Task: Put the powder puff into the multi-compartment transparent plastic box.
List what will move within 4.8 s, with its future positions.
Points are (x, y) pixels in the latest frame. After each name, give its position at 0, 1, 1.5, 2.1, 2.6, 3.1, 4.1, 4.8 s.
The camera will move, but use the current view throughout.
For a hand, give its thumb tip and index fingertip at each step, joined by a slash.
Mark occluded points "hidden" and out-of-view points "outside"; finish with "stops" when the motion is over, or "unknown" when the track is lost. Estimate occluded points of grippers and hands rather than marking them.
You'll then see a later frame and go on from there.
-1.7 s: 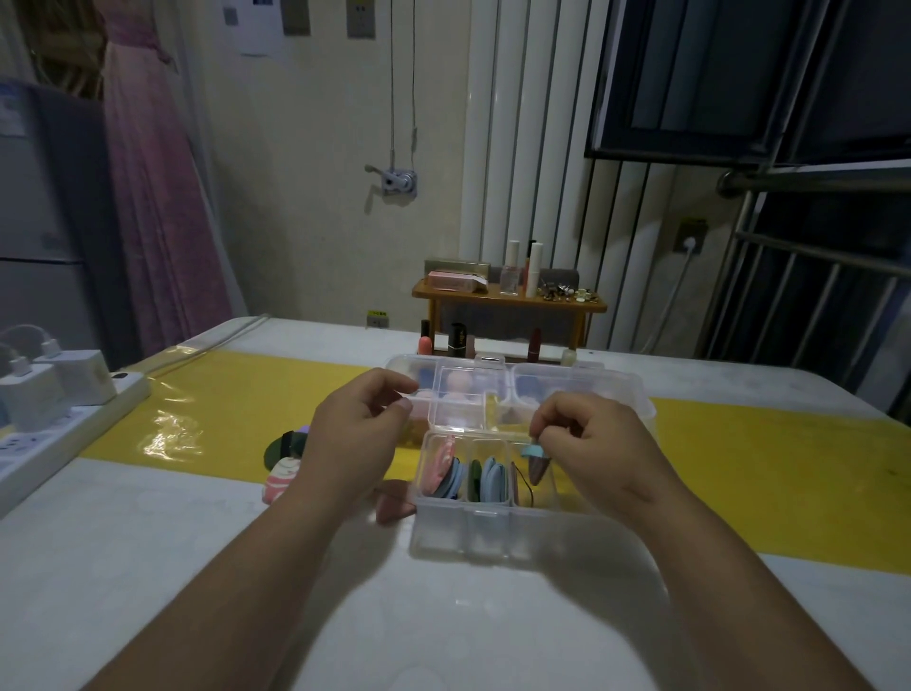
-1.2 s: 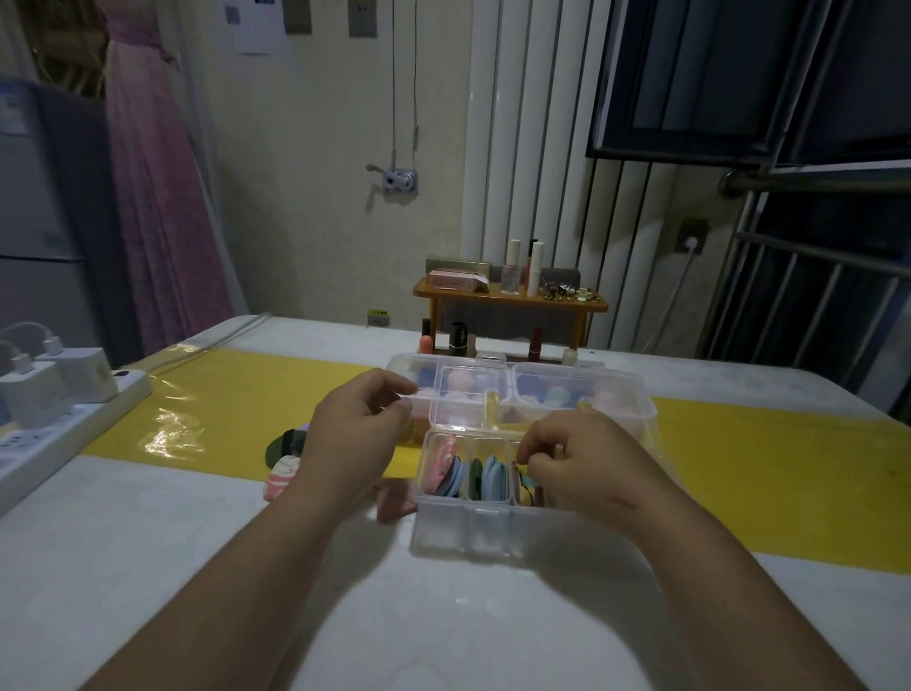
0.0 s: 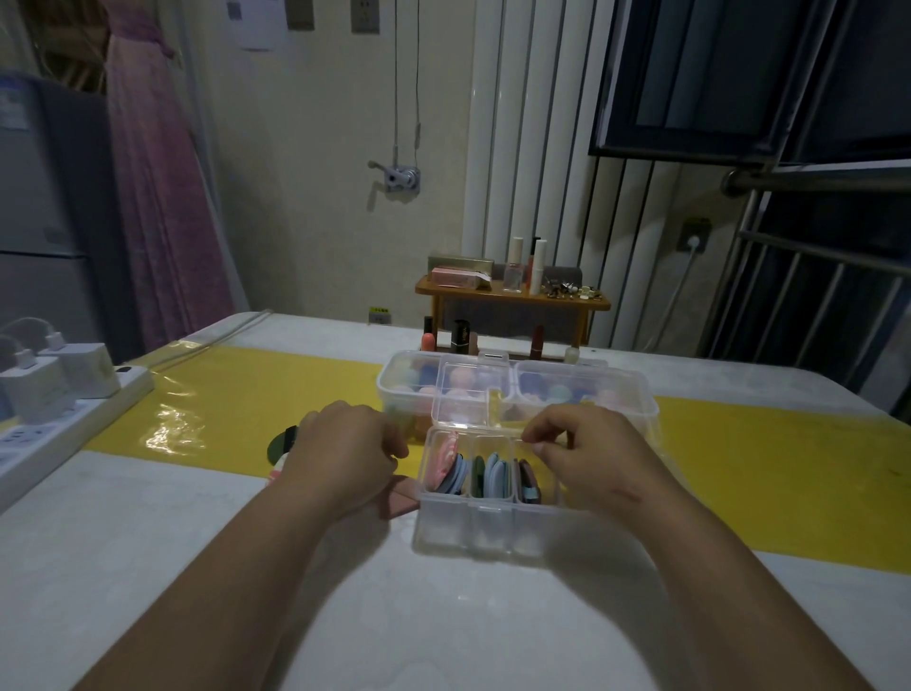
plain pink puff: (400, 496) (412, 414) (470, 413) (546, 441) (544, 481) hidden hidden hidden
olive teardrop puff: (336, 417) (336, 417) (336, 417) (336, 417) hidden hidden hidden (383, 435)
blue puff with light blue ribbon: (313, 473) (313, 473) (313, 473) (313, 473) hidden hidden (355, 506) (371, 522)
left hand: (396, 446)/(408, 443) (405, 388)/(406, 391) (447, 403)/(452, 394) (443, 410)/(451, 411) (435, 408)/(441, 410) (425, 409)/(431, 408) (377, 451)/(372, 441) (427, 447)/(404, 425)
right hand: (532, 438)/(518, 438) (531, 431)/(511, 420) (518, 422)/(495, 417) (560, 421)/(542, 425) (542, 450)/(526, 461) (528, 457)/(523, 469) (525, 443)/(516, 455) (527, 444)/(517, 457)

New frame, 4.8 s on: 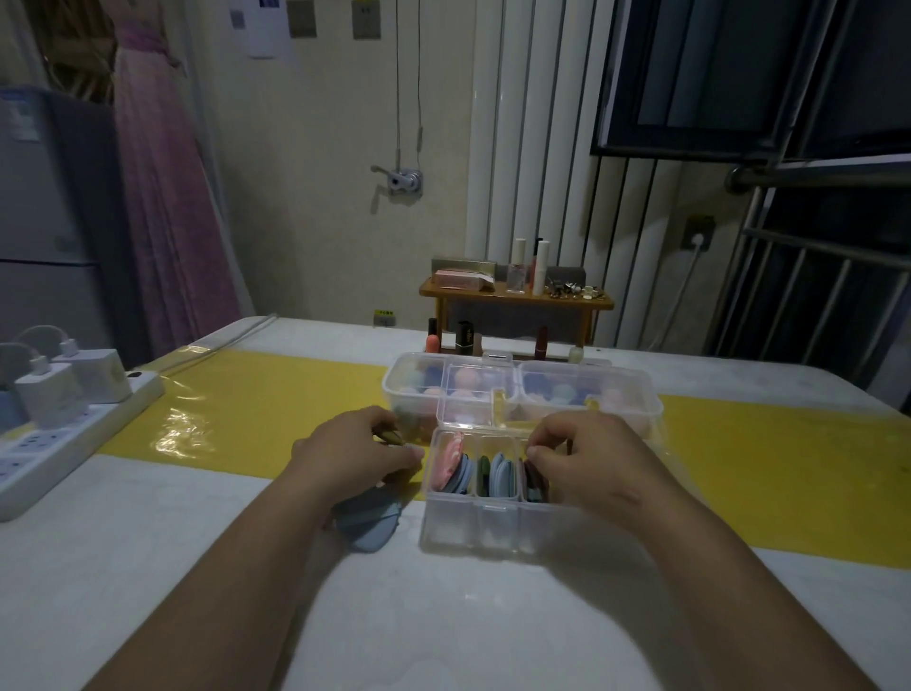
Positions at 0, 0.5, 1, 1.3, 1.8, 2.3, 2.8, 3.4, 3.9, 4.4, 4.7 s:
olive teardrop puff: (389, 436) (405, 397) (470, 406) (495, 419) (588, 461) (562, 490) (562, 485) (575, 487) stops
gray-blue teardrop puff: hidden (408, 455) hidden hidden hidden hidden hidden hidden hidden (416, 403) (440, 388)
left hand: (432, 448)/(409, 427) (389, 404)/(407, 406) (446, 403)/(451, 393) (466, 412)/(472, 399) (440, 424)/(444, 414) (437, 423)/(435, 419) (413, 404)/(418, 402) (410, 426)/(405, 423) (412, 449)/(412, 458) (395, 383)/(405, 378) (414, 380)/(413, 376)
right hand: (531, 443)/(521, 457) (535, 432)/(521, 438) (519, 420)/(502, 405) (518, 416)/(501, 408) (584, 427)/(580, 447) (560, 466)/(553, 468) (563, 457)/(554, 460) (552, 436)/(543, 438) (555, 430)/(543, 431) (552, 421)/(540, 422) (538, 414)/(538, 404)

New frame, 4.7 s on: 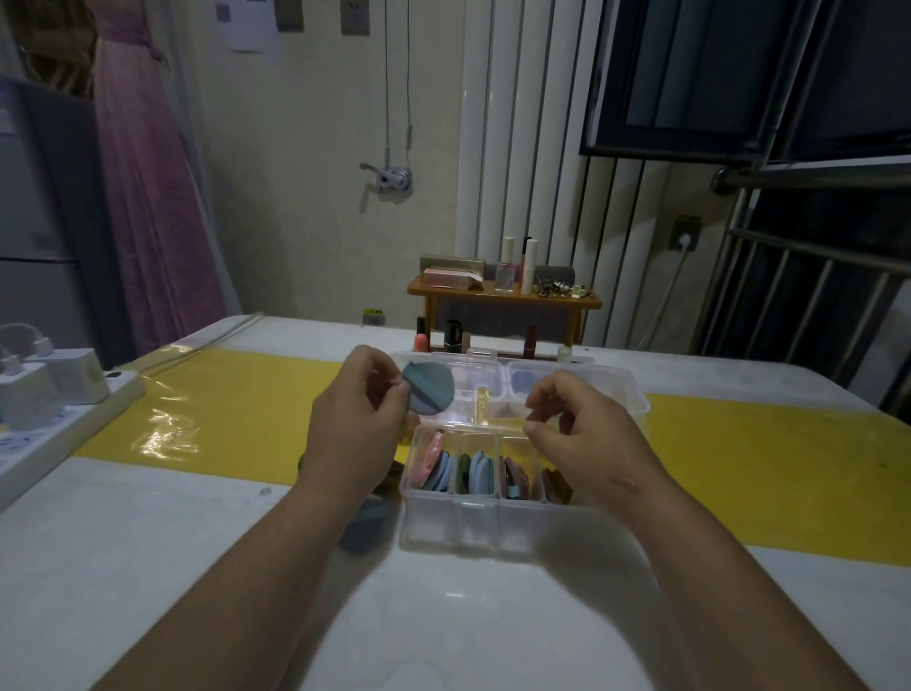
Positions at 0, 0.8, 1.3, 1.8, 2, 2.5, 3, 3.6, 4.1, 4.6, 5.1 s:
gray-blue teardrop puff: (427, 388) (554, 422) (553, 465) (553, 485) (553, 489) (552, 481) stops
mauve teardrop puff: hidden hidden hidden hidden (387, 466) (387, 466) (387, 440) (402, 381) (474, 407) (533, 402) (560, 446)
left hand: (401, 379)/(400, 375) (435, 412)/(454, 408) (414, 405)/(440, 395) (381, 398)/(413, 387) (359, 410)/(395, 396) (361, 451)/(396, 431) (367, 431)/(384, 413) (367, 396)/(389, 393) (436, 412)/(460, 397) (429, 412)/(454, 403) (427, 429)/(442, 424)
right hand: (526, 413)/(526, 403) (567, 397)/(561, 410) (553, 425)/(551, 444) (553, 460)/(539, 454) (555, 471)/(545, 474) (561, 430)/(547, 446) (569, 415)/(547, 419) (551, 412)/(531, 406) (522, 408)/(510, 390) (557, 391)/(546, 386) (573, 415)/(574, 426)

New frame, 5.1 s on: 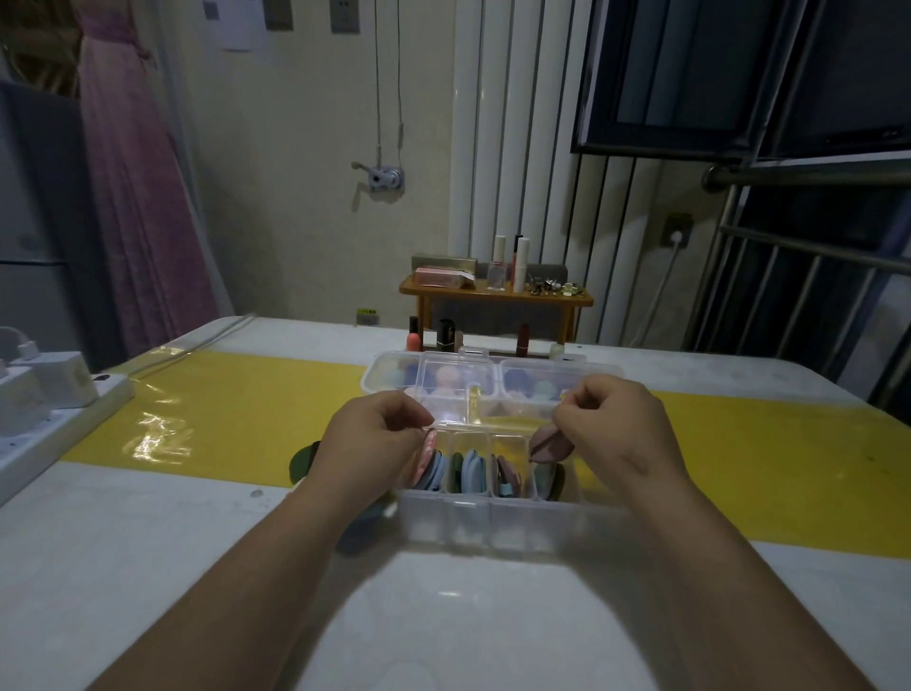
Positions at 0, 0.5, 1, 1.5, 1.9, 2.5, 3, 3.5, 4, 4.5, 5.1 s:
mauve teardrop puff: (551, 443) (548, 475) (546, 481) (547, 489) (535, 477) (530, 472) stops
olive teardrop puff: (370, 479) (370, 479) (370, 479) (370, 479) (370, 479) (370, 479) (370, 479) (376, 438) (382, 399) (432, 394) (494, 404)
left hand: (419, 429)/(434, 423) (418, 430)/(437, 424) (419, 427)/(434, 424) (408, 430)/(424, 427) (400, 425)/(413, 421) (350, 416)/(380, 406) (357, 446)/(371, 444) (385, 461)/(383, 466) (366, 377)/(371, 374) (404, 387)/(406, 384) (413, 405)/(428, 403)
right hand: (564, 412)/(565, 424) (546, 434)/(544, 446) (533, 449)/(539, 451) (543, 468)/(538, 474) (527, 440)/(527, 446) (531, 412)/(524, 421) (532, 410)/(522, 418) (531, 411)/(521, 421) (530, 408)/(521, 419) (498, 419)/(482, 400) (521, 400)/(505, 394)

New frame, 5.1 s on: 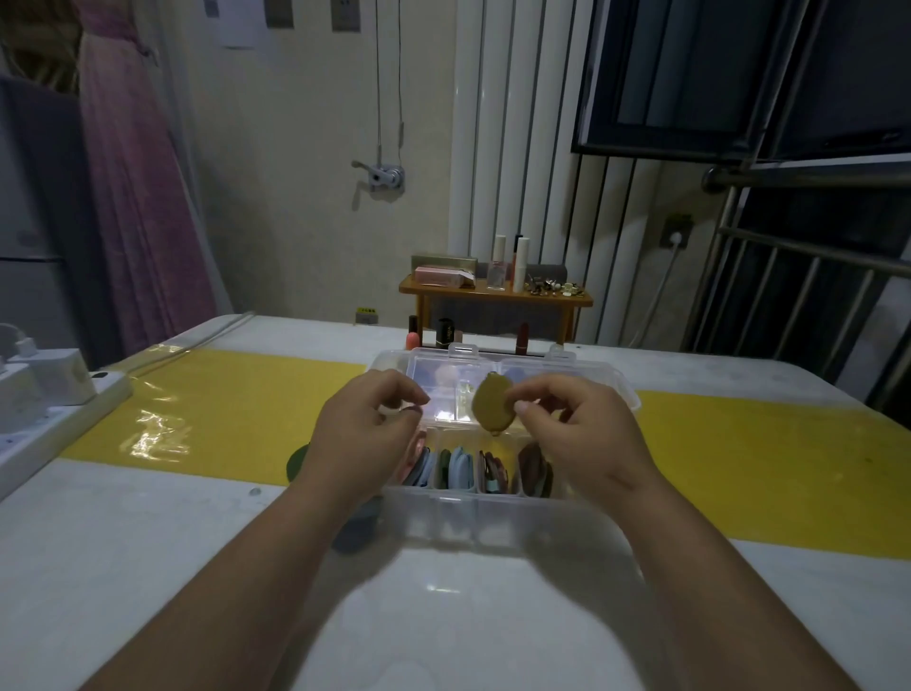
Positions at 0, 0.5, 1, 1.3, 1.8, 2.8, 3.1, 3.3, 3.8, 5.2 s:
olive teardrop puff: (494, 403) (578, 433) (577, 477) stops
dark teal square puff: hidden hidden hidden hidden hidden hidden (358, 441) (362, 412) (434, 405) (580, 481)
left hand: (413, 404)/(427, 401) (399, 419)/(413, 421) (398, 418)/(410, 418) (399, 418)/(409, 417) (373, 406)/(392, 402) (364, 470)/(378, 467) (352, 421)/(361, 421) (347, 389)/(349, 389) (412, 409)/(414, 403) (405, 433)/(415, 435)
right hand: (521, 399)/(505, 393) (584, 407)/(586, 416) (564, 441)/(561, 457) (562, 441)/(552, 448) (570, 428)/(553, 437) (529, 422)/(509, 419) (529, 420)/(509, 417) (528, 418)/(508, 415) (508, 426)/(482, 410) (562, 437)/(573, 459)

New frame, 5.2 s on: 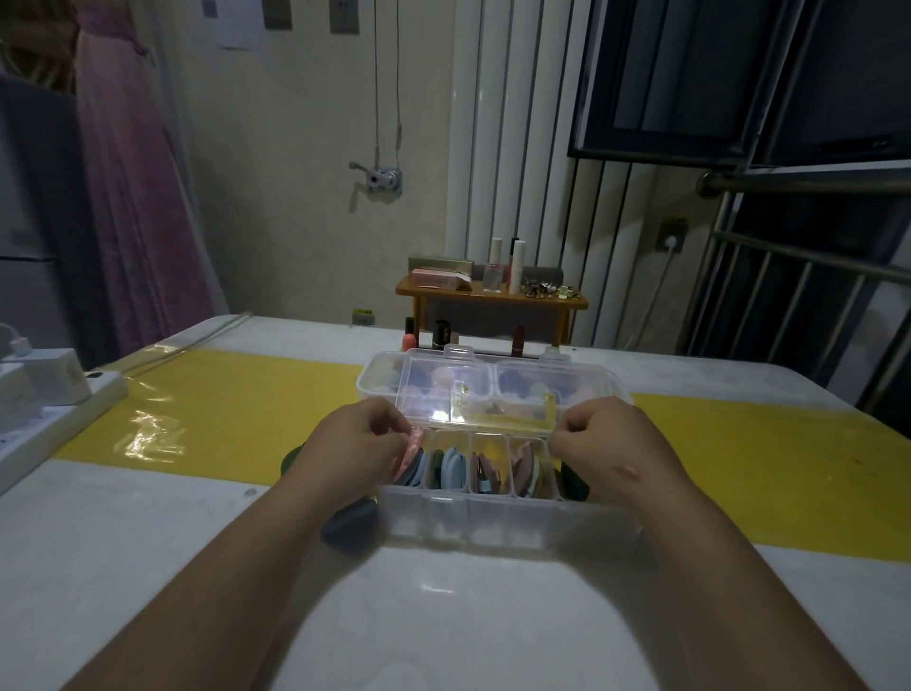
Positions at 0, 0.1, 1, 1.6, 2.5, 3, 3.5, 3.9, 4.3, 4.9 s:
blue puff with teal ribbon: hidden hidden hidden hidden hidden hidden (340, 481) (344, 440) (376, 402) (470, 418)
blue puff with light blue ribbon: (350, 521) (350, 521) (350, 521) (350, 521) (350, 521) (350, 521) (357, 485) (358, 477) (357, 480) hidden
left hand: (401, 434)/(411, 436) (402, 434)/(412, 437) (402, 435)/(412, 437) (400, 434)/(410, 436) (347, 416)/(372, 415) (368, 501)/(354, 498) (336, 448)/(347, 457) (317, 425)/(329, 418) (338, 410)/(363, 402) (437, 427)/(454, 417)
right hand: (556, 438)/(567, 460) (551, 442)/(553, 450) (557, 450)/(552, 459) (559, 449)/(550, 460) (555, 410)/(533, 412) (533, 415)/(512, 411) (532, 415)/(511, 410) (533, 414)/(512, 409) (528, 413)/(509, 408) (503, 423)/(482, 424)

